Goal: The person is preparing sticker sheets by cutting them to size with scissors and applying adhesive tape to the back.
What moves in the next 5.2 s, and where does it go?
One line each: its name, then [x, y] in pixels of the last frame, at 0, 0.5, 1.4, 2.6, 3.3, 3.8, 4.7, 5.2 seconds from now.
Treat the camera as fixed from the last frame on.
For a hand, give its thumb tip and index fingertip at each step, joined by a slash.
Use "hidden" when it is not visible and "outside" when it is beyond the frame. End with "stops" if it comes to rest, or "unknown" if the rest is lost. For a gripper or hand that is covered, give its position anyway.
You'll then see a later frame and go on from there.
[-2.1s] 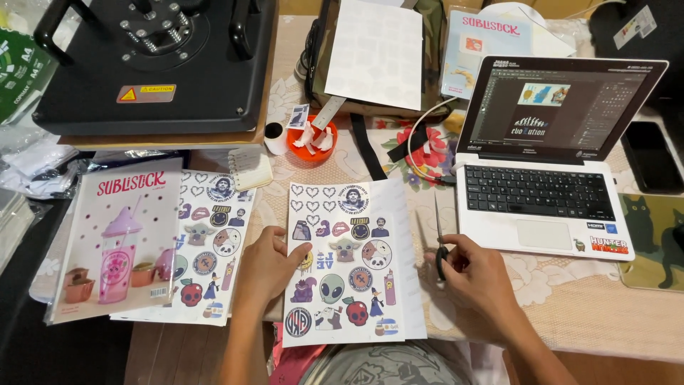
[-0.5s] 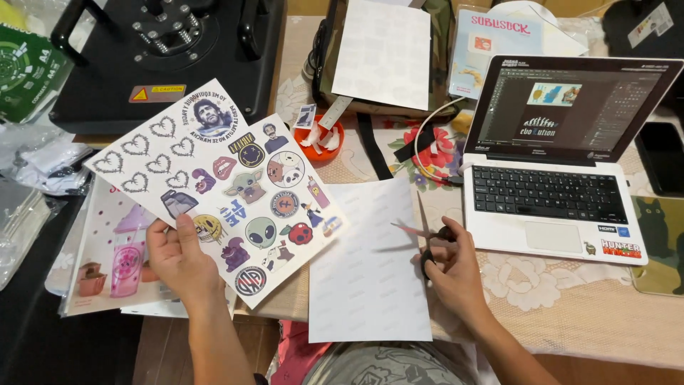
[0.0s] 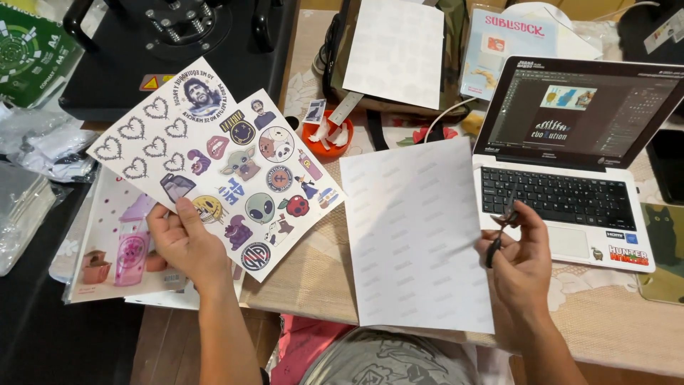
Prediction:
printed sticker sheet with white back: [217, 171] [245, 169] hidden hidden hidden [446, 162] [453, 185] [439, 180]
white watermarked sheet: [417, 235] [444, 224] [403, 200] [370, 191] [351, 170] [448, 162] hidden hidden
black-handled scissors: [502, 225] [546, 229] [491, 212] outside [550, 301] [576, 307] stops
left hand: [178, 202]/[175, 204] [201, 190]/[196, 189] [325, 191]/[344, 182] [319, 217]/[307, 208] [312, 205]/[303, 199] [372, 250]/[371, 240] [376, 217]/[369, 203] [366, 216]/[362, 209]
right hand: [486, 244]/[515, 206] [525, 243]/[560, 208] [471, 224]/[524, 194] [643, 311]/[670, 292] [571, 327]/[562, 299] [403, 330]/[422, 223] [471, 214]/[480, 202] [452, 214]/[477, 194]

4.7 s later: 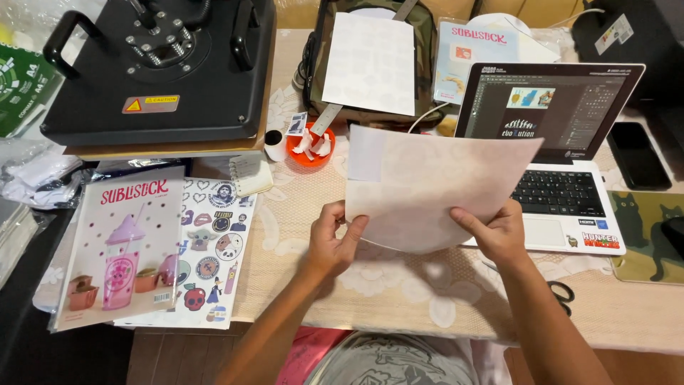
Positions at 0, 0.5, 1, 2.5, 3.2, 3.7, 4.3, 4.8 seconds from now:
printed sticker sheet with white back: [433, 187] [420, 182] [400, 211] [380, 260] stops
small strip of tape: hidden hidden hidden hidden hidden hidden [387, 175] [402, 176]
left hand: [363, 222]/[355, 210] [353, 222]/[349, 216] [343, 249]/[342, 238] [332, 285]/[325, 258] [308, 157]/[308, 156] [307, 155]/[307, 155] [380, 176]/[395, 180] [397, 180]/[409, 183]
right hand: [452, 213]/[460, 201] [435, 214]/[456, 194] [431, 243]/[452, 207] [375, 261]/[378, 224] [377, 255]/[381, 224] [378, 256]/[381, 227] [403, 179]/[389, 180] [415, 182]/[404, 185]

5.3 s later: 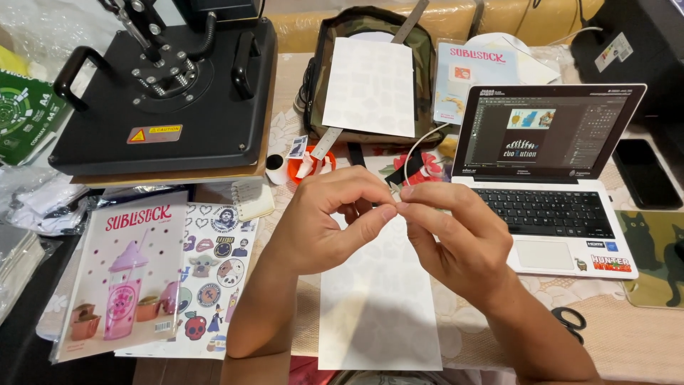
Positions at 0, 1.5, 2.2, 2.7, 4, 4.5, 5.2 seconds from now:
printed sticker sheet with white back: [378, 287] [378, 287] [378, 287] [378, 287] [385, 272] [385, 269] [384, 266]
small strip of tape: [397, 198] [522, 140] [428, 170] [413, 181] hidden [403, 199] [402, 199]
left hand: [392, 211]/[401, 210] [423, 161]/[426, 166] [333, 194]/[330, 197] [366, 237]/[360, 208] [387, 206]/[390, 202] [388, 206]/[391, 206] [390, 201]/[395, 198]
right hand: [407, 207]/[398, 211] [535, 135]/[549, 126] [440, 175]/[435, 163] [418, 185]/[416, 165] [428, 191]/[402, 172] [410, 204]/[404, 187] [416, 201]/[404, 197]

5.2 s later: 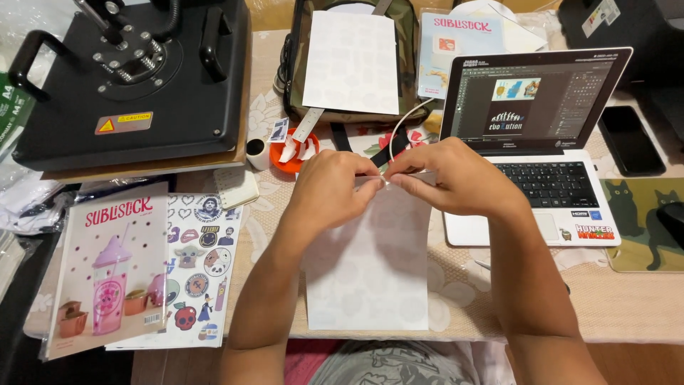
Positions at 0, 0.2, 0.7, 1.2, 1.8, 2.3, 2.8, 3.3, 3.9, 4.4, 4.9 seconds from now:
printed sticker sheet with white back: [368, 249] [370, 249] [367, 249] [370, 248] [353, 248] stops
small strip of tape: hidden hidden hidden hidden hidden hidden hidden hidden [364, 163] [382, 172] [387, 185]
left hand: [373, 182]/[378, 179] [374, 183]/[380, 180] [380, 186]/[386, 183] [358, 184]/[363, 178] [328, 183]/[331, 174] [302, 160]/[299, 157] [294, 151]/[297, 153] [297, 157]/[301, 156] [352, 170]/[354, 162] [375, 186]/[384, 176] [380, 198]/[391, 189]
right hand: [399, 181]/[387, 177] [396, 182]/[387, 177] [394, 192]/[389, 180] [390, 187]/[386, 172] [396, 191]/[391, 163] [401, 245]/[391, 221] [392, 243]/[391, 219] [393, 243]/[392, 219] [371, 175]/[367, 164] [387, 180]/[382, 173] [386, 190]/[391, 197]

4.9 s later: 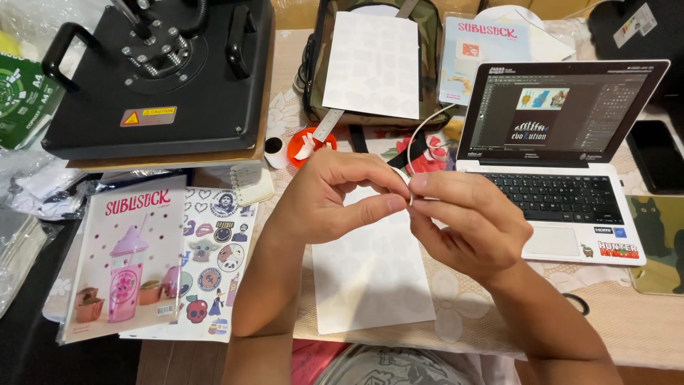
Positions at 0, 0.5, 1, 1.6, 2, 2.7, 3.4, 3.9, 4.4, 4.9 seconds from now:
printed sticker sheet with white back: [369, 250] [369, 250] [369, 250] [369, 250] [369, 250] [369, 250] [369, 250] [373, 248] [382, 244] [375, 246]
small strip of tape: [408, 190] [401, 191] [422, 183] [415, 185] [417, 188] [464, 174] [461, 222] [447, 224] [453, 181] [420, 169]
left hand: [401, 203]/[412, 194] [390, 187]/[394, 184] [411, 192]/[417, 190] [406, 192]/[415, 191] [413, 192]/[418, 192] [313, 142]/[318, 147] [386, 164]/[388, 165] [375, 202]/[369, 174] [376, 188]/[376, 170] [370, 177]/[378, 168]
right hand: [406, 194]/[412, 203] [410, 209]/[412, 225] [430, 186]/[425, 189] [430, 184]/[416, 196] [417, 189]/[420, 190] [486, 163]/[479, 167] [476, 214]/[467, 210] [461, 217]/[451, 213] [471, 178]/[459, 174] [431, 167]/[421, 162]

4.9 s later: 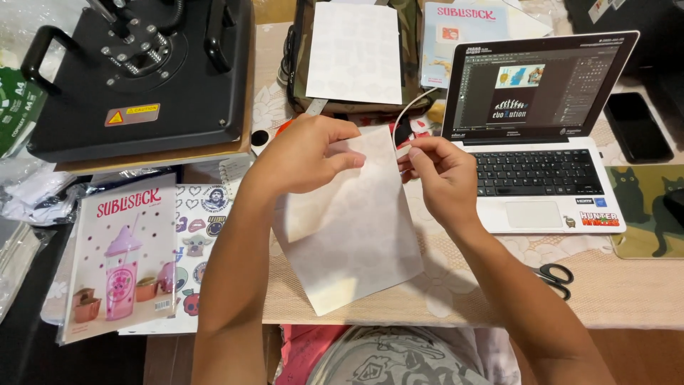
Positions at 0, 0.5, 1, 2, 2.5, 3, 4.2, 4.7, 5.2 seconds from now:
printed sticker sheet with white back: [344, 214] [337, 214] [343, 211] [359, 226] [360, 226] [354, 209] [372, 242] stops
left hand: [354, 163]/[362, 154] [355, 155]/[359, 150] [357, 158]/[358, 153] [371, 174]/[382, 162] [374, 172]/[383, 159] [351, 141]/[348, 128] [288, 150]/[293, 142] [290, 141]/[294, 141] [297, 145]/[294, 140]
right hand: [415, 150]/[405, 146] [421, 149]/[411, 145] [399, 162]/[410, 147] [407, 180]/[426, 151] [416, 174]/[424, 144] [409, 228]/[405, 205] [419, 257]/[434, 230] stops

